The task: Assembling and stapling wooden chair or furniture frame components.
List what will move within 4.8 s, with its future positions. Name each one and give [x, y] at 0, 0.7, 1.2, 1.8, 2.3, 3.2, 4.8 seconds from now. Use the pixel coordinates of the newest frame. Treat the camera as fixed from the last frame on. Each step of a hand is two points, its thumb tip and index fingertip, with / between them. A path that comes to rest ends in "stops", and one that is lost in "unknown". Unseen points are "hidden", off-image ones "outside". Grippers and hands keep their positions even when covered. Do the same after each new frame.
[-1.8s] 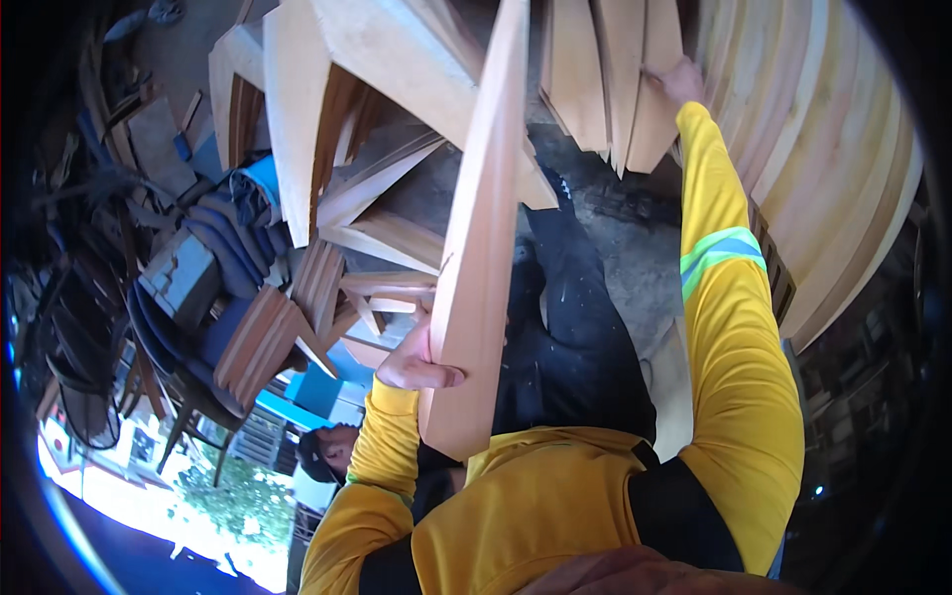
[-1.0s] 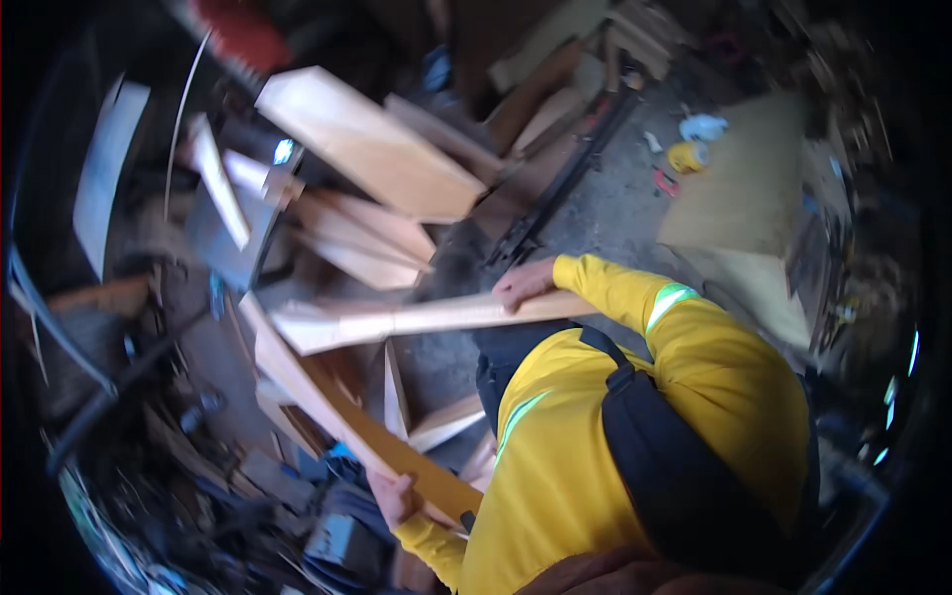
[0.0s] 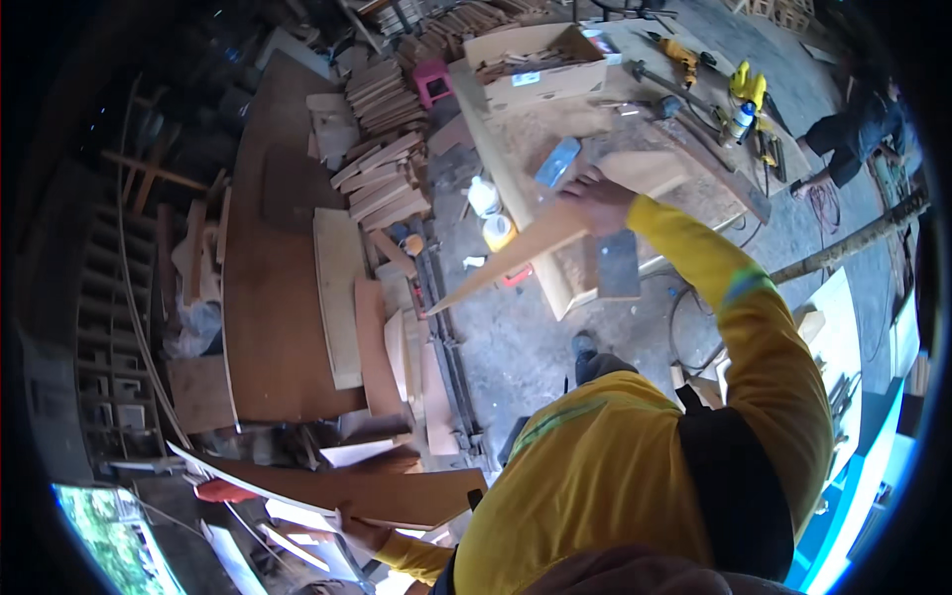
curved wooden chair leg: [350, 495] [499, 304] [588, 213] [600, 208] [601, 204] [599, 201] [592, 230]
curved wooden chair leg: [553, 228] [542, 156] stops
glue bottle with blue label: [739, 122] [739, 122] [739, 122] [739, 122] [739, 122] [739, 122] [616, 131]
left hand: [360, 505]/[331, 494] [451, 314]/[465, 311] [606, 205]/[600, 212] [620, 201]/[605, 190] [620, 193]/[605, 185] [611, 187]/[596, 169] [610, 196]/[596, 189]
right hand: [588, 226]/[562, 197] [557, 179]/[548, 162] [622, 169]/[607, 164] [514, 61]/[505, 57] [564, 85]/[555, 79] [682, 150]/[673, 151] [612, 134]/[606, 123]

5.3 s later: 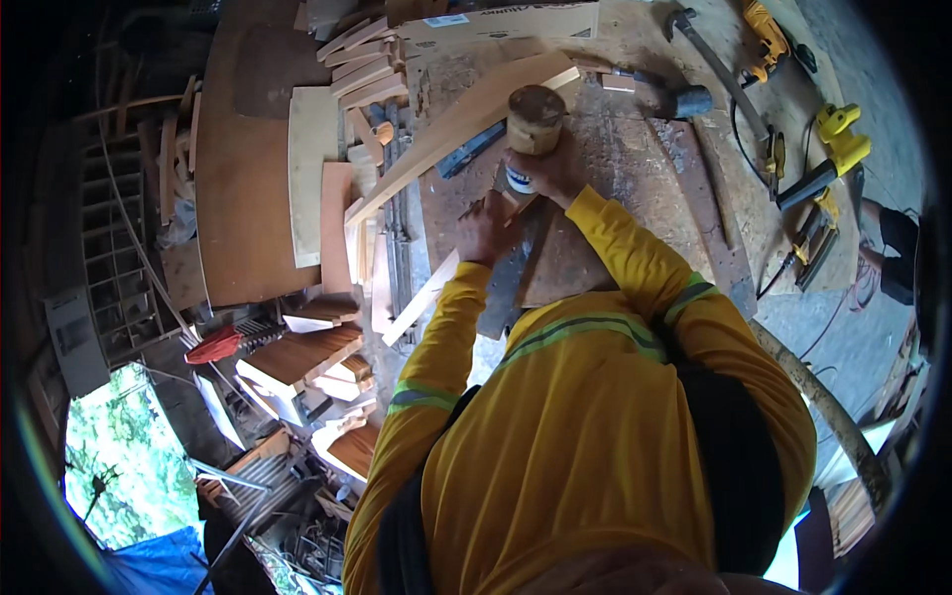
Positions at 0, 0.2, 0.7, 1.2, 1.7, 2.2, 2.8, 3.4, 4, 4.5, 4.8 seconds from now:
glue bottle with blue label: [531, 138] [553, 122] [535, 135] [571, 112] [551, 131] [553, 132] [560, 135] [607, 136] [759, 201] [769, 151] [765, 226]
right hand: [505, 154]/[515, 124] [526, 131]/[534, 109] [507, 151]/[518, 126] [542, 119]/[550, 98] [525, 134]/[529, 118] [526, 135]/[533, 117] [532, 133]/[538, 117] [592, 113]/[588, 112] [711, 145]/[685, 134] [751, 120]/[738, 109] [739, 153]/[726, 143]

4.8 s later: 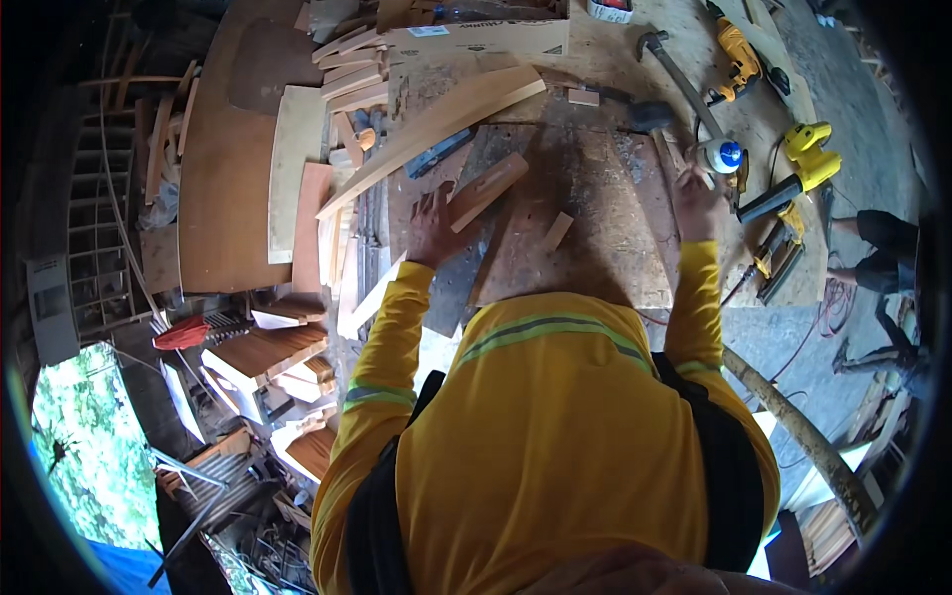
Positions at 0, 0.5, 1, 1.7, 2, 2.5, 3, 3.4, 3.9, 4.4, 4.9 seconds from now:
curved wooden chair leg: [427, 242] [426, 242] [427, 244] [431, 240] [435, 234] [433, 235] [435, 233] [436, 234] [435, 234] [438, 232] [443, 227]
small wooden tenon block: [558, 231] [557, 229] [493, 175] [492, 182] [494, 179] stops
left hand: [475, 225]/[452, 184] [478, 224]/[453, 183] [492, 209]/[472, 165] [484, 205]/[487, 172] [484, 202]/[484, 169] [482, 201]/[478, 170] [482, 204]/[484, 178] stops
right hand: [700, 168]/[689, 158] [571, 222]/[561, 211] [524, 168]/[508, 161] [520, 167]/[503, 161] [523, 167]/[503, 160] [522, 171]/[502, 163] [528, 161]/[512, 144] [521, 173]/[508, 161] [520, 173]/[506, 162] [518, 174]/[506, 162] [582, 165]/[577, 142]

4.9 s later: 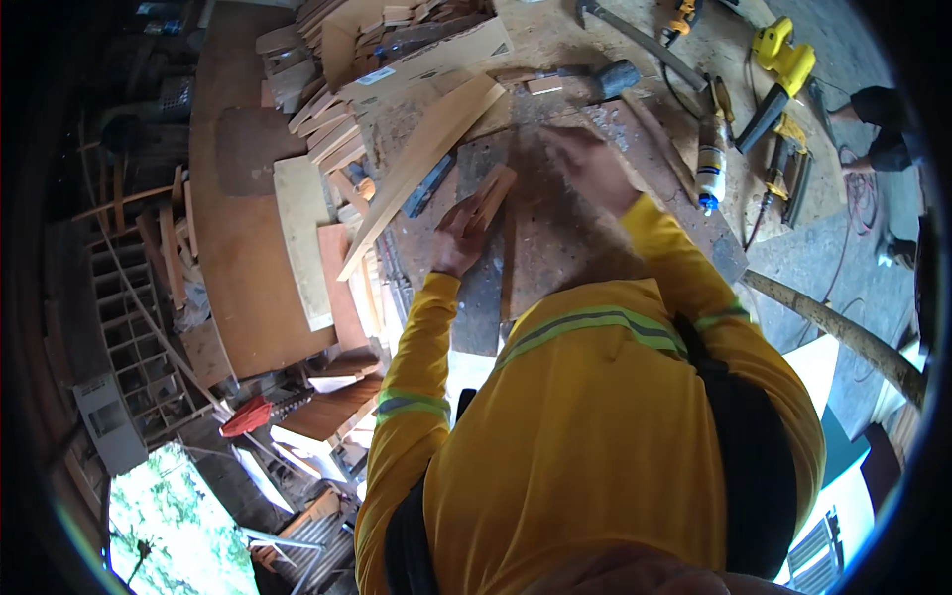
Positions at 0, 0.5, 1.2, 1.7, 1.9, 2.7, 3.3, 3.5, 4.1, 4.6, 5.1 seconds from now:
curved wooden chair leg: [454, 256] [455, 250] [462, 241] [462, 238] [459, 245] stops
glue bottle with blue label: [712, 159] [707, 165] [561, 26] stops
yellow pneumatic nail gun: [787, 167] [787, 167] [787, 167] [785, 167] [789, 161] [698, 200] [553, 260] [537, 250] [533, 245] [532, 248] [532, 254]
left hand: [480, 220]/[479, 197] [479, 220]/[478, 198] [477, 227]/[476, 207] [463, 223]/[464, 209] [469, 226]/[465, 211] [479, 227]/[476, 193] stops
right hand: [563, 154]/[549, 133] [714, 167]/[698, 144] [553, 45]/[570, 26] [769, 159]/[794, 162] [770, 149]/[793, 154] [751, 415]/[753, 396] [562, 253]/[547, 234] [540, 243]/[526, 227] [542, 237]/[526, 226] [539, 239]/[525, 227] [533, 246]/[521, 233]

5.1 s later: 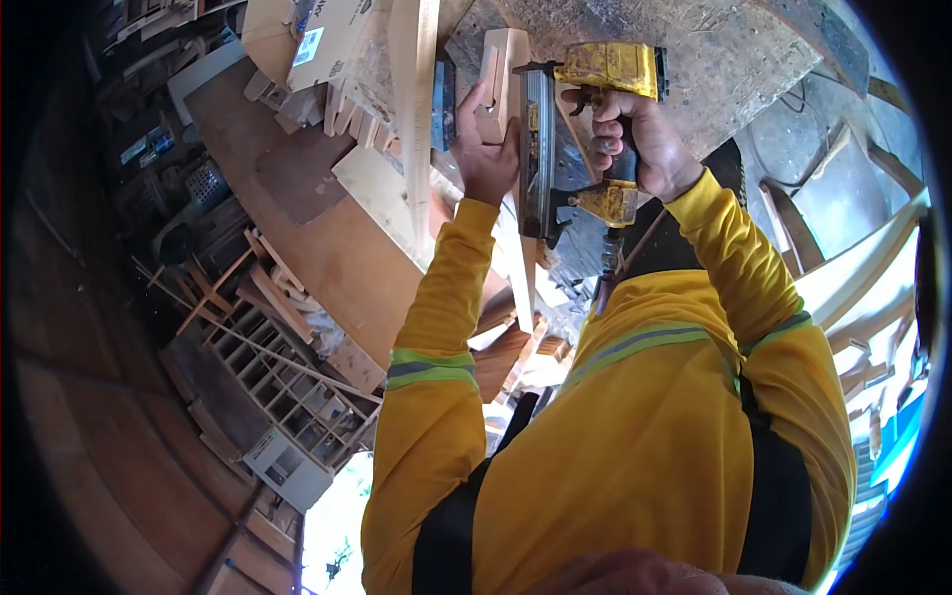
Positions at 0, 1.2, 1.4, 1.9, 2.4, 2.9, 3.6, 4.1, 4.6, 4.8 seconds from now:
curved wooden chair leg: [509, 164] [508, 168] [508, 169] [516, 168] [519, 169] [521, 169] [513, 183] [514, 188] stops
small wooden tenon block: [491, 73] [491, 69] [491, 69] [488, 68] [596, 97] [589, 90] [577, 79] [555, 88] stops
yellow pneumatic nail gun: [595, 122] [586, 132] [585, 141] [584, 140] [757, 130] [723, 59] [647, 58] [556, 63] [533, 105] [532, 111]
left hand: [518, 118]/[482, 84] [525, 121]/[497, 101] [524, 119]/[496, 99] [521, 118]/[496, 104] [597, 123]/[509, 95] [618, 113]/[521, 83] [594, 106]/[500, 93] [565, 95]/[479, 101] [562, 99]/[468, 104] [563, 98]/[465, 105]
right hand: [596, 110]/[571, 100] [595, 117]/[571, 106] [593, 127]/[566, 113] [590, 124]/[566, 113] [774, 115]/[739, 77] [747, 39]/[703, 11] [692, 61]/[666, 44] [614, 45]/[607, 42] [588, 70]/[600, 67] [586, 72]/[598, 69]

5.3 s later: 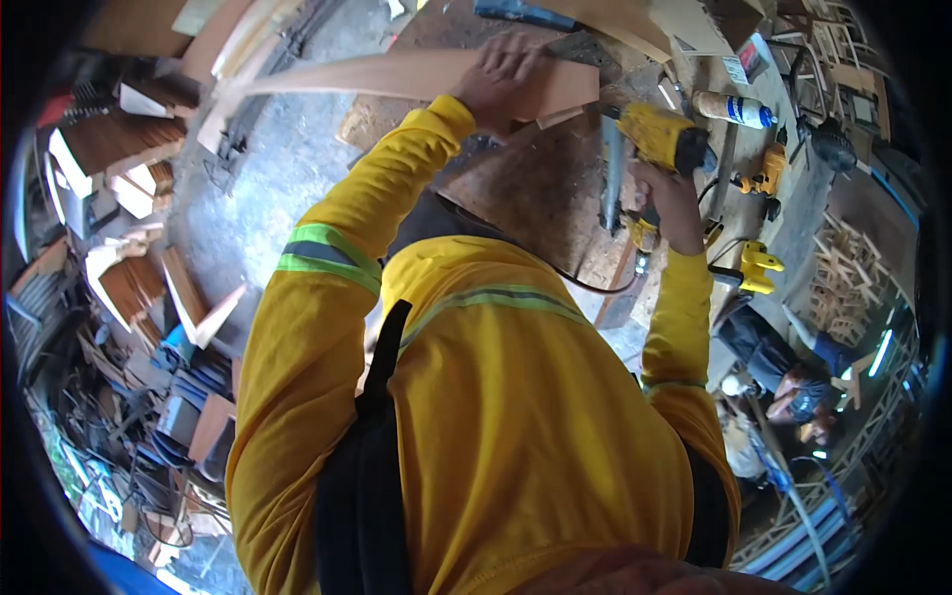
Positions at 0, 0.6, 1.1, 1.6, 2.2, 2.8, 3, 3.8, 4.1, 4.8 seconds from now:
curved wooden chair leg: [424, 76] [447, 98] [465, 115] [398, 100] [376, 99] [404, 105] [416, 115] [388, 110] [417, 92] [416, 102]
small wooden tenon block: [559, 118] [560, 56] [565, 79] [530, 78] [502, 79] hidden hidden hidden [522, 101] [544, 112]
yellow pneumatic nail gun: [652, 161] [663, 211] [657, 207] [634, 207] [630, 209] [624, 201] [623, 199] [620, 193] [623, 209] [639, 170]
left hand: [516, 122]/[541, 50] [489, 125]/[500, 87] [487, 163]/[510, 94] [475, 118]/[464, 35] [417, 130]/[403, 52] [434, 116]/[485, 32] [438, 123]/[496, 53] [420, 123]/[454, 50] [440, 114]/[450, 64] [526, 138]/[496, 58]
right hand: [632, 164]/[639, 174] [652, 204]/[656, 199] [644, 199]/[649, 191] [619, 201]/[623, 187] [617, 205]/[617, 197] [614, 204]/[621, 192] [611, 204]/[617, 193] [607, 200]/[611, 191] [612, 208]/[618, 194] [624, 179]/[628, 167]

